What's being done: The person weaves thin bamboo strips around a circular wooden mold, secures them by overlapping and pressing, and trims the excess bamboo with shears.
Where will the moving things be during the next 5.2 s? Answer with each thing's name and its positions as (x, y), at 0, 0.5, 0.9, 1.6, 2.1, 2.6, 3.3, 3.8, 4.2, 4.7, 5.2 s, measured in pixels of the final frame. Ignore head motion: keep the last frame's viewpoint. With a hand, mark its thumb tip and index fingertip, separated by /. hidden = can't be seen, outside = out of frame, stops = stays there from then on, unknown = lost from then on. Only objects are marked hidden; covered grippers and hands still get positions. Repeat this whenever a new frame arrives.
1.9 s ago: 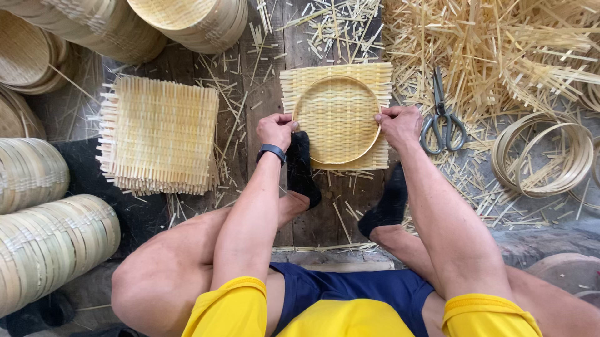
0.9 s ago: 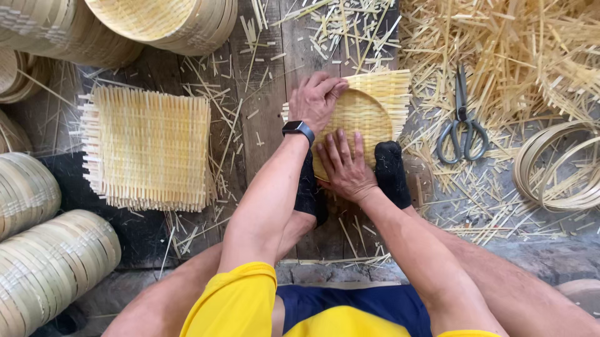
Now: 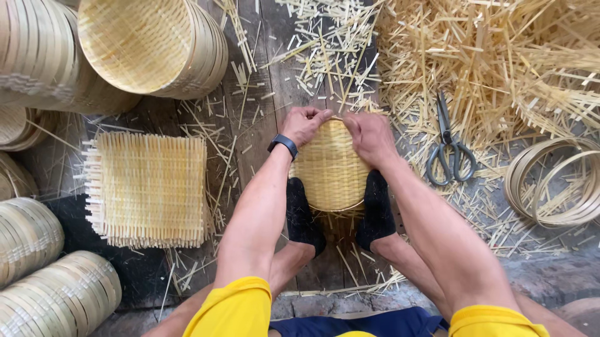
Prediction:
woven bamboo mat: (333, 164) (331, 165) (328, 174) (332, 165) (356, 149) (329, 166) (340, 163) (336, 166) (340, 170) (345, 175) (343, 180)
thin bamboo hoop: (333, 164) (331, 165) (330, 172) (332, 166) (332, 168) (332, 171) (341, 163) (337, 167) (341, 172) (345, 176) (344, 178)
round wooden mold: hidden hidden hidden hidden hidden (332, 171) (340, 164) (337, 166) (342, 172) (346, 175) (346, 178)
large metal shears: (447, 144) (447, 144) (447, 144) (447, 144) (447, 144) (447, 144) (436, 162) (427, 188) (387, 174) (393, 168) (397, 168)
left hand: (331, 112)/(325, 117) (328, 114)/(316, 112) (284, 153)/(279, 151) (308, 136)/(281, 116) (339, 159)/(342, 149) (320, 199)/(311, 184) (352, 180)/(323, 142) (354, 186)/(329, 143) (361, 186)/(343, 148) (357, 194)/(354, 151) (348, 203)/(359, 162)
right hand: (345, 119)/(355, 134) (351, 115)/(357, 132) (293, 144)/(311, 135) (389, 127)/(392, 120) outside outside (419, 190)/(445, 174) (419, 210)/(428, 203) (386, 187)/(407, 173) (394, 173)/(413, 168) (409, 171)/(417, 168)

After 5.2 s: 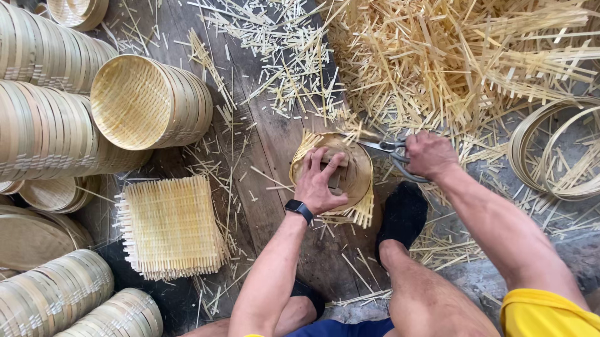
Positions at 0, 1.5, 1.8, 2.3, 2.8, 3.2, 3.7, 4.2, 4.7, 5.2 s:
round wooden mold: (334, 171) (330, 177) (329, 176) (324, 179) (325, 177) (329, 178) (326, 178) stops
large metal shears: (394, 151) (381, 153) (382, 155) (385, 152) (372, 154) (373, 152) (377, 152) (378, 152) (383, 152) (375, 152)
left hand: (344, 195)/(342, 153) (347, 197)/(336, 154) (345, 198)/(338, 155) (340, 199)/(339, 161) (346, 190)/(320, 152) (344, 193)/(338, 151) (338, 195)/(336, 152) (346, 186)/(329, 152) (340, 203)/(347, 169) (335, 208)/(347, 179)
right hand: (409, 150)/(417, 145) (391, 161)/(406, 143) (393, 160)/(410, 152) (395, 156)/(415, 149) (383, 163)/(400, 154) (385, 156)/(399, 146) (392, 152)/(405, 144) (401, 151)/(408, 145) (397, 155)/(408, 145) (399, 151)/(407, 149)

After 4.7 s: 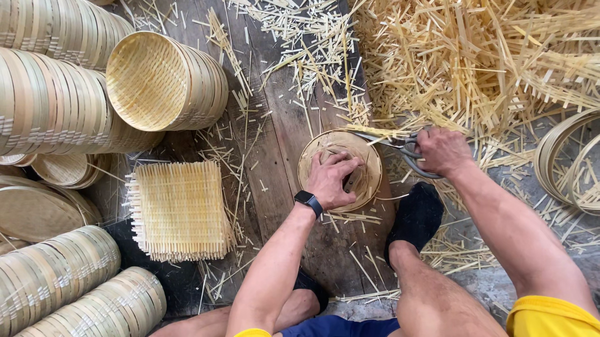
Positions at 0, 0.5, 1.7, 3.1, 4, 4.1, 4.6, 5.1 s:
woven bamboo mat: (340, 171) (339, 173) (347, 179) (337, 143) (322, 152) (315, 156) (304, 150) (149, 72)
thin bamboo hoop: (340, 171) (339, 173) (347, 179) (337, 143) (322, 152) (315, 156) (304, 150) (149, 72)
round wooden mold: (340, 171) (338, 172) (348, 178) (344, 146) (403, 161) (413, 166) (381, 195) (379, 193)
large metal shears: (401, 146) (394, 145) (442, 120) stops
left hand: (352, 195)/(362, 161) (347, 200)/(362, 171) (328, 132)/(320, 130) (317, 178)/(311, 157) (277, 139)/(292, 151) (271, 139)/(284, 151) (333, 177)/(334, 162) (165, 121)/(167, 107)
right hand: (415, 150)/(427, 140) (417, 146)/(426, 145) (380, 164)/(390, 161) (380, 165)/(397, 143) (423, 173)/(409, 153) (435, 179)/(417, 160) (401, 207)/(390, 182) (404, 202)/(393, 178)

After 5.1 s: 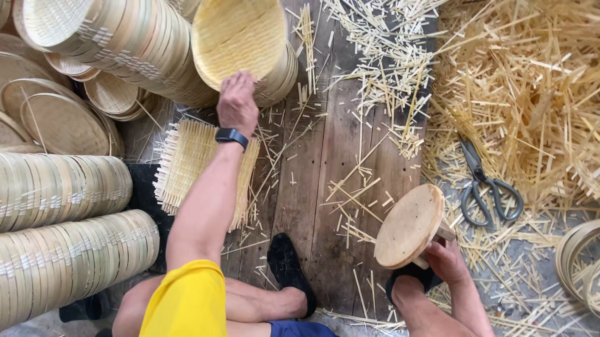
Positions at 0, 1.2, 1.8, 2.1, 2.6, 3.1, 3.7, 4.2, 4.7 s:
woven bamboo mat: (239, 37) (243, 57) stops
thin bamboo hoop: (239, 37) (243, 57) stops
round wooden mold: (411, 226) (371, 171) (371, 168) (371, 168) hidden hidden hidden hidden hidden
woven bamboo mat: (199, 168) (199, 168) (204, 170) (295, 143) (383, 174) (387, 168) stops
thin bamboo hoop: hidden hidden hidden hidden hidden hidden outside outside (470, 244)
left hand: (246, 85)/(253, 74) (332, 164)/(330, 156) (210, 163)/(212, 164) (285, 164)/(285, 163) (342, 175)/(322, 152) (339, 172)/(335, 164) (312, 144)/(296, 130) (471, 243)/(478, 225) (414, 198)/(435, 204)
right hand: (430, 244)/(424, 218) (415, 187)/(402, 188) (417, 204)/(407, 202) (428, 195)/(413, 193) (417, 190)/(421, 182) (438, 190)/(447, 184) outside outside (527, 300)/outside

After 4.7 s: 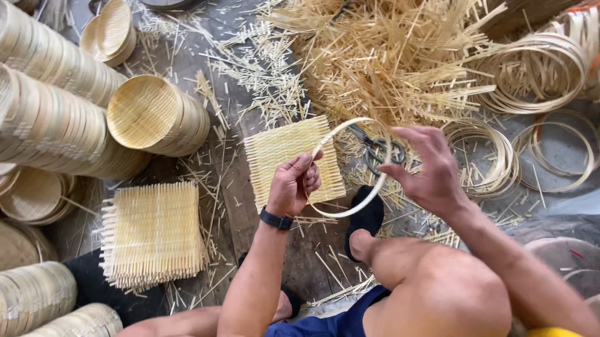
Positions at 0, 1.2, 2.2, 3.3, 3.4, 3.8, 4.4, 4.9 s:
thin bamboo hoop: (350, 168) (305, 170) (301, 172) (289, 171) (290, 171) (291, 171) (293, 174) (300, 167)
left hand: (305, 155)/(320, 155) (236, 149)/(249, 155) (247, 162)/(260, 169) (256, 180)/(250, 179) (257, 180)/(252, 179) (257, 179)/(252, 177) (260, 182)/(252, 178) (286, 137)/(284, 128)
right hand: (381, 169)/(397, 131) (355, 120)/(342, 136) (338, 134)/(347, 151) (322, 159)/(324, 154) (323, 159)/(324, 155) (322, 158)/(325, 153) (323, 161)/(327, 157) (281, 206)/(273, 177)

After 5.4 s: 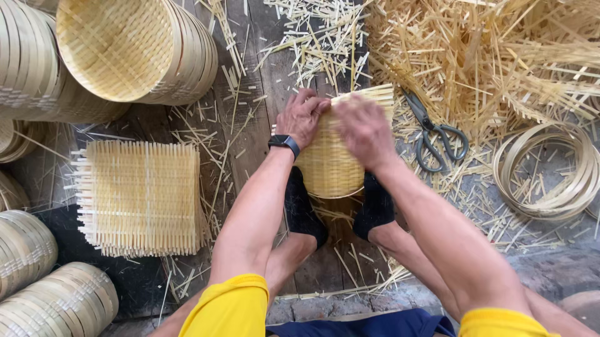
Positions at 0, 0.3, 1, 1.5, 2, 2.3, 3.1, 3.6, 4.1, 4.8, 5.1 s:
round wooden mold: hidden hidden hidden hidden hidden hidden (321, 167) (326, 161) (333, 167) (343, 170) (343, 171)
large metal shears: (432, 132) (432, 132) (432, 132) (432, 132) (432, 132) (432, 132) (419, 139) (420, 173) (382, 167) (393, 152) (395, 155)
woven bamboo mat: (335, 145) (332, 153) (331, 152) (328, 160) (331, 158) (328, 162) (323, 167) (327, 158) (331, 163) (343, 170) (342, 171)
thin bamboo hoop: (336, 152) (332, 153) (331, 152) (330, 159) (332, 158) (328, 161) (322, 168) (326, 161) (332, 167) (342, 170) (341, 171)
left hand: (329, 105)/(324, 105) (328, 100)/(323, 107) (326, 100)/(321, 111) (266, 127)/(263, 124) (284, 132)/(287, 138) (309, 124)/(282, 102) (334, 204)/(316, 188) (352, 172)/(324, 132) (361, 175)/(324, 139) (363, 186)/(343, 144) (355, 195)/(354, 150)
right hand: (336, 126)/(335, 113) (343, 105)/(342, 104) (357, 102)/(363, 131) (286, 129)/(300, 118) (285, 125)/(312, 127) (369, 88)/(374, 102) (419, 165)/(436, 146) (410, 191)/(424, 188) (385, 183)/(407, 172) (400, 158)/(418, 150) (409, 156)/(421, 151)

